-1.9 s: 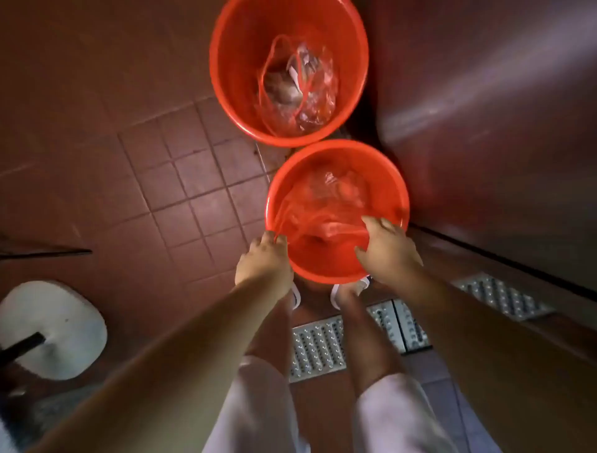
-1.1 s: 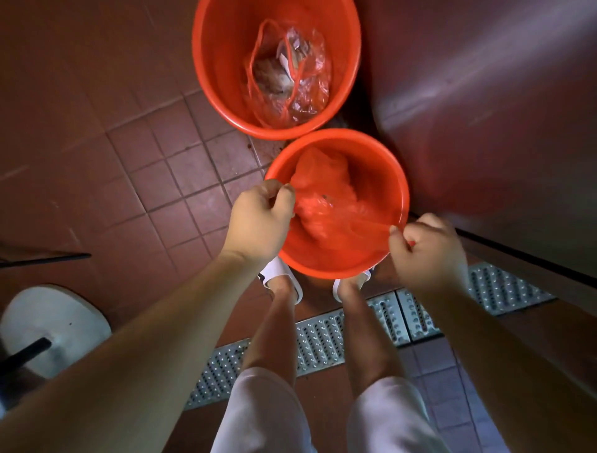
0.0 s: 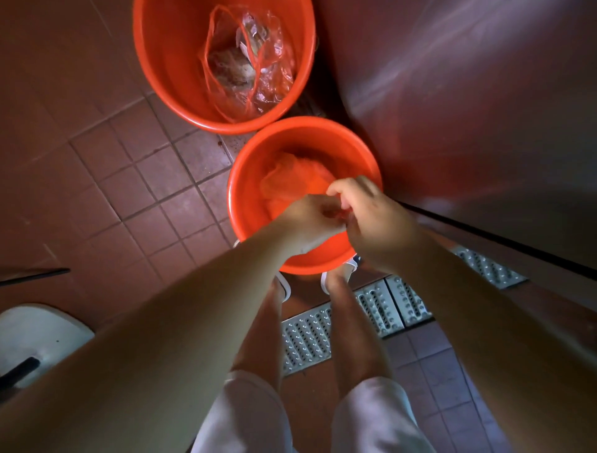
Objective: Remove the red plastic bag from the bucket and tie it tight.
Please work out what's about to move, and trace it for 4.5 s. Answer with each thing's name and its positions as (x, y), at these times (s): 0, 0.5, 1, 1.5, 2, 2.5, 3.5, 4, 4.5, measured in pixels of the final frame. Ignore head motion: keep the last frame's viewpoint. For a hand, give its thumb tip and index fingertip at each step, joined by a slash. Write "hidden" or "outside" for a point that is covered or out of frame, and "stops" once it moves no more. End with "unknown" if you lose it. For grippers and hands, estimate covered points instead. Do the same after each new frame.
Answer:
red plastic bag: (297, 185) (297, 178) (298, 174) (304, 183) (298, 172) (304, 177) (302, 194) (303, 201) (305, 189)
left hand: (343, 223)/(344, 224) (308, 201)/(310, 214) (308, 201)/(306, 205) (311, 220)/(314, 212) (325, 217)/(323, 214) (313, 198)/(316, 200) (246, 196)/(245, 207) (218, 189)/(219, 198) (303, 230)/(300, 233)
right hand: (358, 220)/(329, 193) (307, 216)/(311, 218) (299, 217)/(298, 182) (311, 208)/(312, 233) (328, 180)/(326, 179) (325, 197)/(321, 199) (369, 243)/(371, 261) (391, 245)/(387, 265) (326, 221)/(329, 240)

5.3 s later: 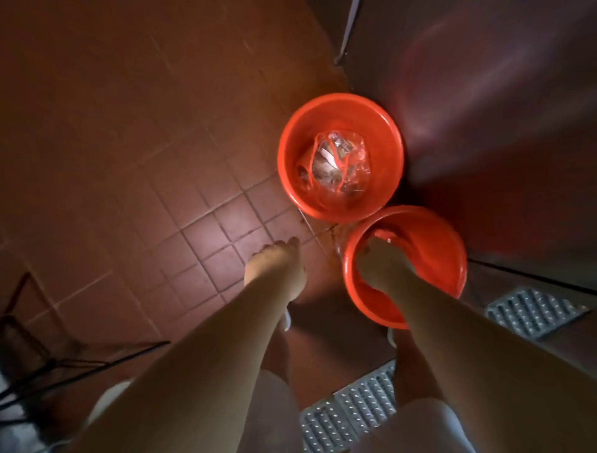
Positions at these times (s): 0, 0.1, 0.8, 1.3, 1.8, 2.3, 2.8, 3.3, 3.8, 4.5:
red plastic bag with scraps: (336, 163) (336, 163) (336, 163) (336, 159) (334, 164) (339, 149) (338, 147) (339, 147) (342, 155) (344, 152)
left hand: (296, 260)/(293, 248) (265, 247)/(266, 232) (295, 164)/(297, 156) (314, 151)/(312, 139) (330, 146)/(327, 151) (327, 171)/(334, 169) (342, 147)/(344, 157) (325, 130)/(321, 136) (333, 144)/(335, 146) (353, 156)/(354, 158)
right hand: (362, 254)/(362, 257) (337, 240)/(340, 242) (343, 177)/(350, 176) (338, 181)/(342, 183) (343, 175)/(338, 177) (340, 158)/(338, 148) (330, 170)/(332, 170) (387, 160)/(374, 158) (379, 166)/(363, 159) (345, 168)/(342, 165)

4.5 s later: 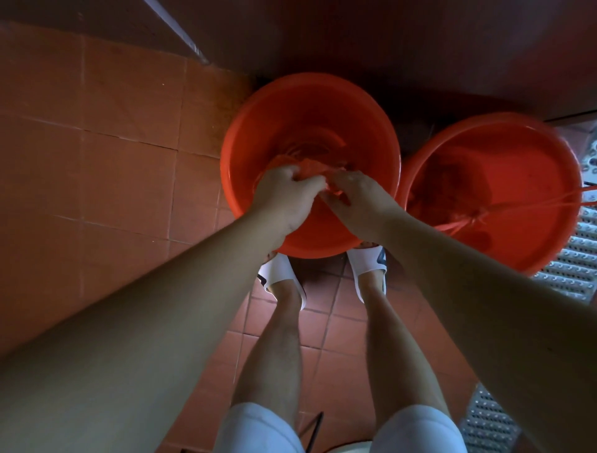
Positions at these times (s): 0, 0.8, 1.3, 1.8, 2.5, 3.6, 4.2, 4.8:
red plastic bag with scraps: (308, 166) (326, 167) (319, 155) (326, 159) (314, 172) (320, 165) (333, 166) (365, 165)
left hand: (326, 179)/(329, 180) (310, 161)/(322, 150) (340, 193)/(336, 191) (324, 177)/(321, 182) (287, 182)/(286, 189) (317, 174)/(325, 188) (342, 178)/(348, 190) (371, 177)/(376, 194)
right hand: (328, 192)/(321, 188) (324, 166)/(313, 186) (339, 152)/(332, 169) (335, 176)/(348, 185) (346, 181)/(347, 198) (345, 171)/(339, 180) (421, 239)/(438, 221) (558, 201)/(552, 201)

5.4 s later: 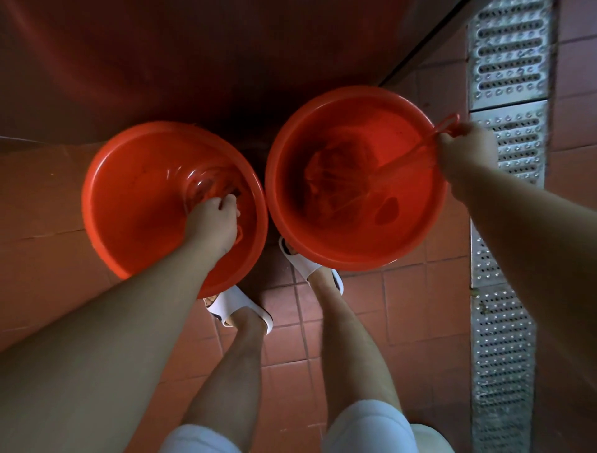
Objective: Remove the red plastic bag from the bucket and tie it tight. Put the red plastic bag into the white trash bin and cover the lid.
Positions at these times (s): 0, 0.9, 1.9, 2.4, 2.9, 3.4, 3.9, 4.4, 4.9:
red plastic bag: (343, 179) (295, 198) hidden hidden hidden hidden hidden hidden outside
red plastic bag with scraps: (215, 191) (102, 257) hidden hidden hidden hidden hidden hidden hidden
left hand: (227, 192)/(238, 215) (63, 231)/(87, 267) unknown
right hand: (443, 137)/(440, 138) (344, 163)/(351, 170) unknown

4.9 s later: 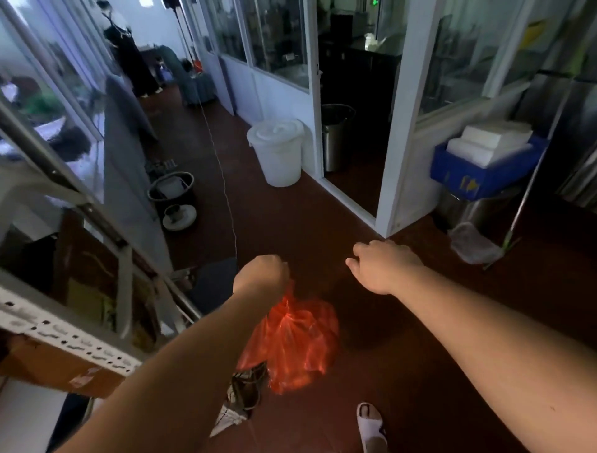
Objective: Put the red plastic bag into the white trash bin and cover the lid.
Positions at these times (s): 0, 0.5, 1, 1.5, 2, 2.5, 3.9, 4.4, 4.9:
red plastic bag: (300, 344) (302, 245) (255, 196) (235, 154) (223, 128) (212, 111) (216, 96) (230, 105) (242, 112)
red plastic bag with scraps: (255, 347) (265, 240) (250, 173) (231, 138) (217, 114) (207, 102) (204, 88) (226, 98) (245, 106)
left hand: (282, 268)/(277, 276) (267, 186)/(264, 200) (242, 155)/(240, 165) (218, 121)/(216, 127) (206, 101)/(204, 106) (205, 95)/(203, 97) (215, 88)/(214, 91) unknown
right hand: (348, 256)/(359, 252) (308, 178)/(315, 181) (264, 148)/(272, 151) (254, 116)/(260, 118) (231, 97)/(235, 98) (227, 90)/(232, 92) (242, 84)/(248, 87) (257, 94)/(263, 98) (261, 108)/(267, 112)

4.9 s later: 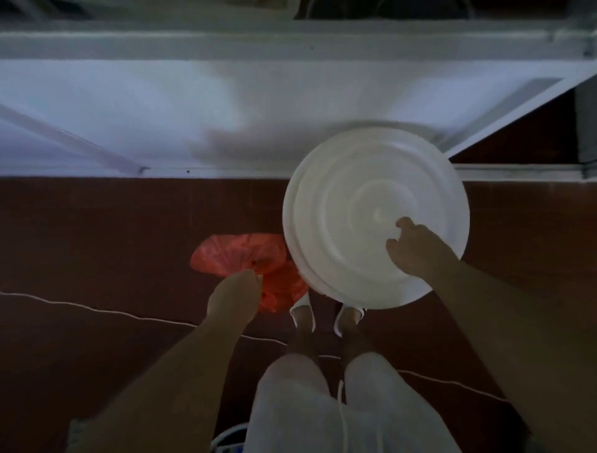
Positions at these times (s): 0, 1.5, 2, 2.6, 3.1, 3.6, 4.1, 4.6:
red plastic bag: (280, 288) (294, 273) (274, 313) (233, 394) (258, 443) (430, 369) (476, 292) (452, 262)
red plastic bag with scraps: (238, 254) (266, 241) (252, 271) (224, 331) (226, 384) (366, 333) (428, 259) (431, 232)
white round trash bin lid: (380, 217) (385, 214) (415, 238) (497, 312) outside outside outside outside
left hand: (257, 272)/(253, 279) (285, 261)/(277, 268) unknown
right hand: (392, 240)/(399, 223) (378, 221)/(389, 209) (403, 236)/(418, 222) (465, 292)/(494, 276) (589, 337)/outside outside outside outside

